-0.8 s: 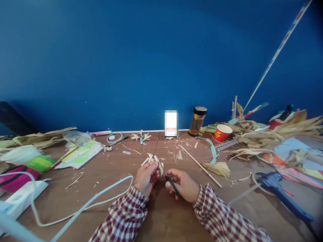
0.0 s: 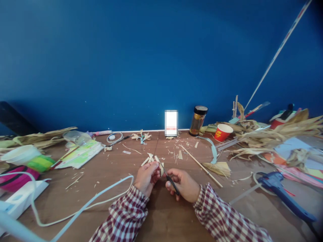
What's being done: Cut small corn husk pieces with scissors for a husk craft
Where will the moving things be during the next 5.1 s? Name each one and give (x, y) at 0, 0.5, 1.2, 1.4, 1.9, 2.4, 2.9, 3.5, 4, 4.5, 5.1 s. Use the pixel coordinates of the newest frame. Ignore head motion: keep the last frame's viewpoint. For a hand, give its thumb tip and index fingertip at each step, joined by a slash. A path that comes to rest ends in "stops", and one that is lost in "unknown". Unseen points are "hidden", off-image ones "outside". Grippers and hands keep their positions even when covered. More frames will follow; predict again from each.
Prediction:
black-handled scissors: (169, 178) (169, 178) (169, 178) (169, 178) (169, 177) (172, 175) (179, 163) (176, 167) (173, 174) (170, 178) (170, 177)
small corn husk strip: (157, 159) (157, 159) (157, 159) (157, 159) (157, 159) (158, 160) (172, 174) (167, 167) (164, 164) (159, 159) (158, 159)
left hand: (158, 162)/(159, 164) (159, 163)/(159, 164) (160, 163)/(159, 164) (160, 162)/(159, 165) (160, 162)/(159, 165) (160, 162)/(159, 164) (171, 174)/(170, 174) (170, 169)/(167, 171) (166, 166)/(164, 170) (162, 163)/(160, 166) (162, 162)/(160, 166)
right hand: (165, 183)/(164, 177) (165, 183)/(163, 177) (165, 183)/(164, 177) (165, 183)/(163, 178) (165, 182)/(163, 177) (166, 178)/(165, 173) (173, 170)/(175, 159) (170, 175)/(172, 164) (167, 179)/(168, 171) (166, 182)/(164, 177) (166, 182)/(164, 178)

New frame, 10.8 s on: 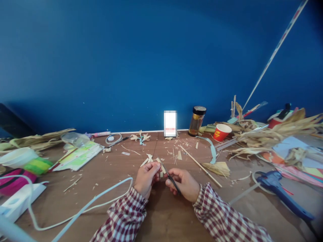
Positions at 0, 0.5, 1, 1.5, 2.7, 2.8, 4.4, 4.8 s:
black-handled scissors: (170, 177) (170, 177) (170, 177) (170, 177) (177, 162) stops
right hand: (165, 182)/(164, 178) (165, 181)/(165, 177) (166, 182)/(164, 178) (166, 181)/(165, 179) (179, 172)/(179, 157) (179, 172)/(179, 155) (179, 169)/(179, 168) (179, 171)/(179, 168)

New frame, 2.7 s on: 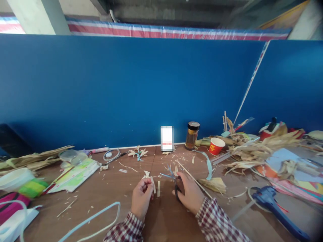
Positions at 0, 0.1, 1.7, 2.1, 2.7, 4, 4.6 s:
black-handled scissors: (174, 179) (174, 179) (173, 179) (173, 181) (173, 180) (165, 187) (159, 184)
small corn husk strip: (153, 184) (153, 183) (154, 184) (153, 184) (154, 184) (159, 185) (154, 181)
left hand: (155, 182)/(153, 183) (155, 182)/(153, 183) (156, 182)/(155, 183) (157, 183)/(155, 183) (156, 182)/(156, 181) (163, 188)/(166, 193) (159, 186)/(161, 192)
right hand: (176, 190)/(176, 173) (176, 190)/(175, 172) (176, 187)/(176, 186) (176, 188)/(176, 185) (178, 188)/(177, 184) (171, 196)/(170, 195) (170, 193)/(165, 188)

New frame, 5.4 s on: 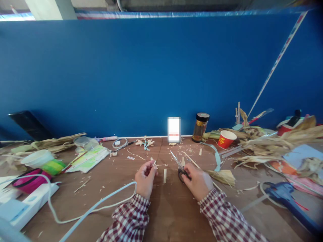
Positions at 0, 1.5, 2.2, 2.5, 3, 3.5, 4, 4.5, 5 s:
small corn husk strip: (154, 164) (166, 169) (167, 169) (166, 170) (167, 172) stops
small corn husk strip: (165, 176) (166, 171) (167, 170) (166, 170) (167, 173) stops
left hand: (156, 166)/(154, 161) (166, 174)/(164, 170) (168, 174)/(166, 170) (167, 174)/(166, 173) (168, 175)/(167, 175) stops
right hand: (185, 175)/(185, 172) (169, 166)/(168, 169) stops

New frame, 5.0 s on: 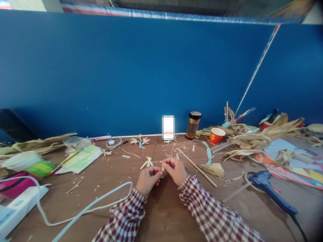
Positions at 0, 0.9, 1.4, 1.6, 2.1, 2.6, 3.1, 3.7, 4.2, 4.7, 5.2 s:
black-handled scissors: hidden hidden hidden hidden hidden (174, 166) (175, 164) (165, 173) (162, 180) stops
small corn husk strip: (163, 169) (163, 170) (163, 170) (163, 170) (163, 170) (157, 162) (155, 161) (154, 160) (148, 157) stops
small corn husk strip: (163, 170) (163, 172) (163, 172) (163, 172) (163, 171) (157, 162) (155, 161) (154, 160) (148, 157) stops
left hand: (165, 171)/(163, 172) (164, 170)/(162, 172) (164, 170)/(162, 172) (164, 170)/(162, 173) (164, 171)/(162, 173) (159, 165)/(157, 167) (156, 164)/(155, 165) (156, 163)/(154, 164) (151, 160)/(150, 161) stops
right hand: (164, 163)/(163, 164) (164, 163)/(162, 164) (164, 163)/(162, 164) (164, 163)/(162, 163) (164, 163)/(162, 164) (179, 165)/(182, 167) (174, 164)/(174, 161) (160, 180)/(161, 168) (157, 186)/(156, 180) stops

